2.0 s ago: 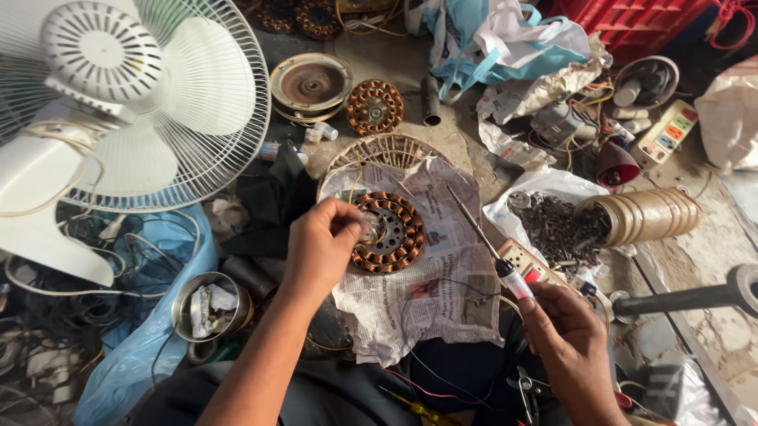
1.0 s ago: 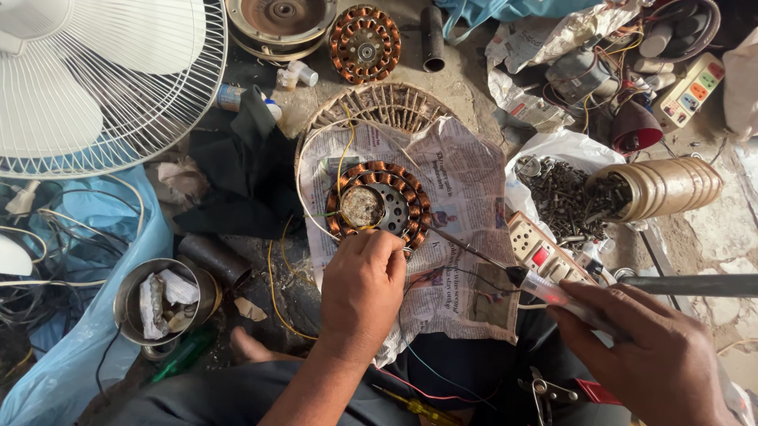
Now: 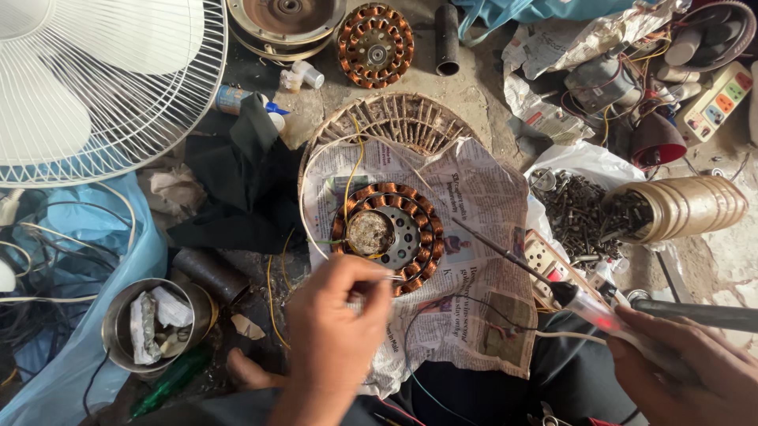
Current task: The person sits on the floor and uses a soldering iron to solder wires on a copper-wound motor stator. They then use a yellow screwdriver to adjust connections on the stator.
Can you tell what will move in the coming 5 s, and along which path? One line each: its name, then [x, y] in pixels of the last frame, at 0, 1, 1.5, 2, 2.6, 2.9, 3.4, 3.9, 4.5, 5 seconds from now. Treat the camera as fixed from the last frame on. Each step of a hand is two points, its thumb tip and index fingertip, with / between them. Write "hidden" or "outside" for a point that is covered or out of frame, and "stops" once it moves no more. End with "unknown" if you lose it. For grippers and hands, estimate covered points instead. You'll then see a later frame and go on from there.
soldering iron with clear handle: [565, 293] [533, 292] [532, 291] [539, 295] [544, 292] [551, 289] [568, 316] [566, 314] [566, 313] [564, 308]
left hand: [385, 274]/[378, 275] [422, 270]/[415, 269] stops
right hand: [619, 348]/[632, 312] [588, 329]/[600, 297] [586, 336]/[592, 298] [593, 339]/[605, 307] [595, 335]/[607, 299] [610, 337]/[620, 303] [624, 355]/[632, 322] [623, 351]/[630, 319] stops

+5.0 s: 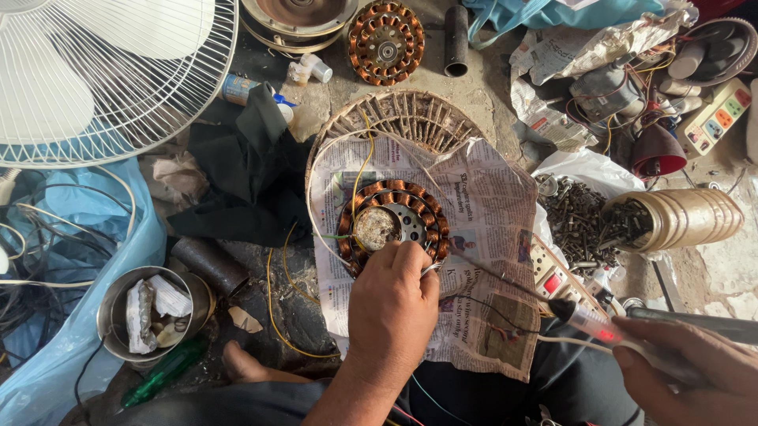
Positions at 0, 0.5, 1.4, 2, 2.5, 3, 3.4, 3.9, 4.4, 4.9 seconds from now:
soldering iron with clear handle: [564, 310] [541, 294] [542, 299] stops
right hand: [617, 351]/[626, 321] [593, 333]/[603, 300] [593, 335]/[608, 310] [591, 341]/[605, 307] [589, 346]/[601, 311] [590, 341]/[597, 308] [595, 353]/[606, 313] [592, 353]/[600, 312] [595, 362]/[587, 345] [590, 355]/[598, 314]

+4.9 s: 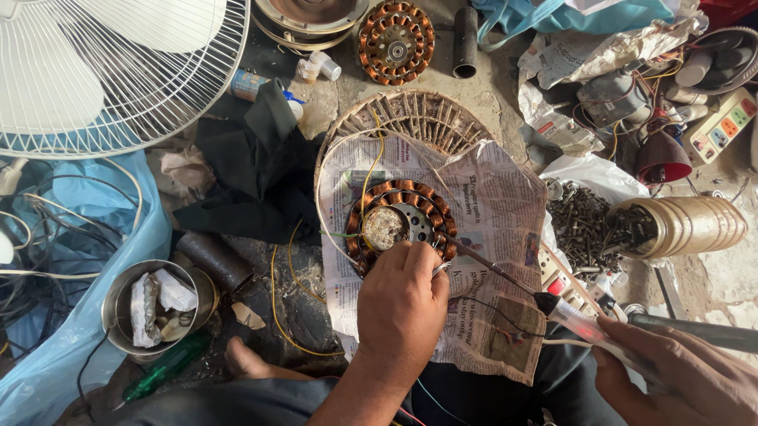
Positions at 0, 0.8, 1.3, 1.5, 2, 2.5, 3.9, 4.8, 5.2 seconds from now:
soldering iron with clear handle: [547, 304] [546, 305] [531, 302] [542, 298] [543, 304] [539, 306] [540, 306] [551, 309] [556, 307]
right hand: [594, 359]/[604, 318] [596, 352]/[607, 313] [586, 352]/[593, 314] [599, 348]/[614, 312] [597, 356]/[610, 319] [597, 356]/[601, 317] [595, 357]/[604, 321] [601, 377]/[602, 350] [604, 366]/[618, 330]

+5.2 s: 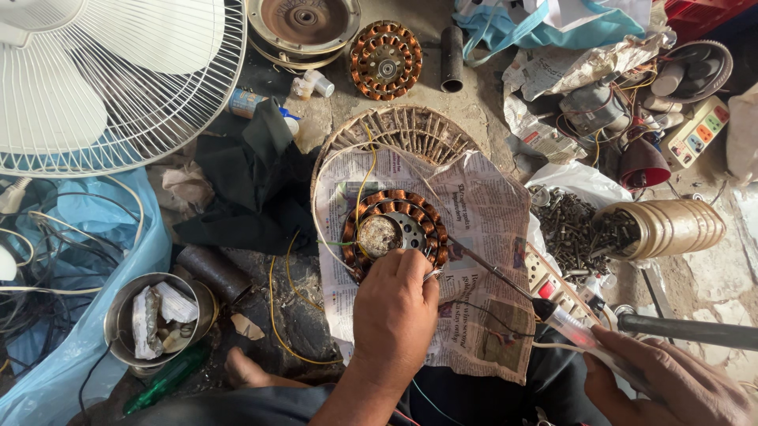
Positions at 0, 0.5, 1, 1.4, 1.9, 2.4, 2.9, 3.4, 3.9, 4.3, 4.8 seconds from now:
soldering iron with clear handle: [545, 309] [523, 306] [545, 305] [549, 308] [538, 308] [527, 308] stops
right hand: [592, 364]/[604, 328] [576, 355]/[583, 319] [591, 360]/[605, 324] [596, 360]/[611, 327] [588, 361]/[601, 328] [579, 356]/[585, 325] [578, 355]/[587, 320] stops

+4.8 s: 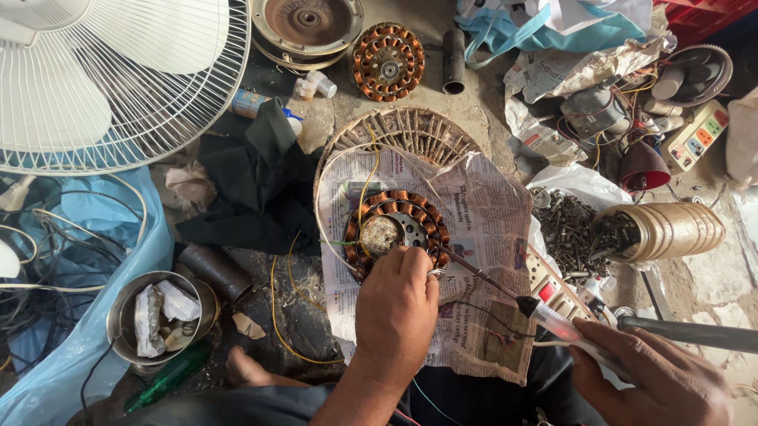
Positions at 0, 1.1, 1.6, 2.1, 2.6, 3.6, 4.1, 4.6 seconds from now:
soldering iron with clear handle: [528, 306] [529, 310] [532, 309] [534, 304] [527, 309] [547, 310] [528, 311] [532, 306]
right hand: [580, 353]/[587, 317] [580, 358]/[586, 326] [579, 360]/[584, 325] [581, 354]/[590, 322] [574, 358]/[582, 325] [595, 359]/[608, 322] [573, 360]/[581, 330] [578, 354]/[589, 323]

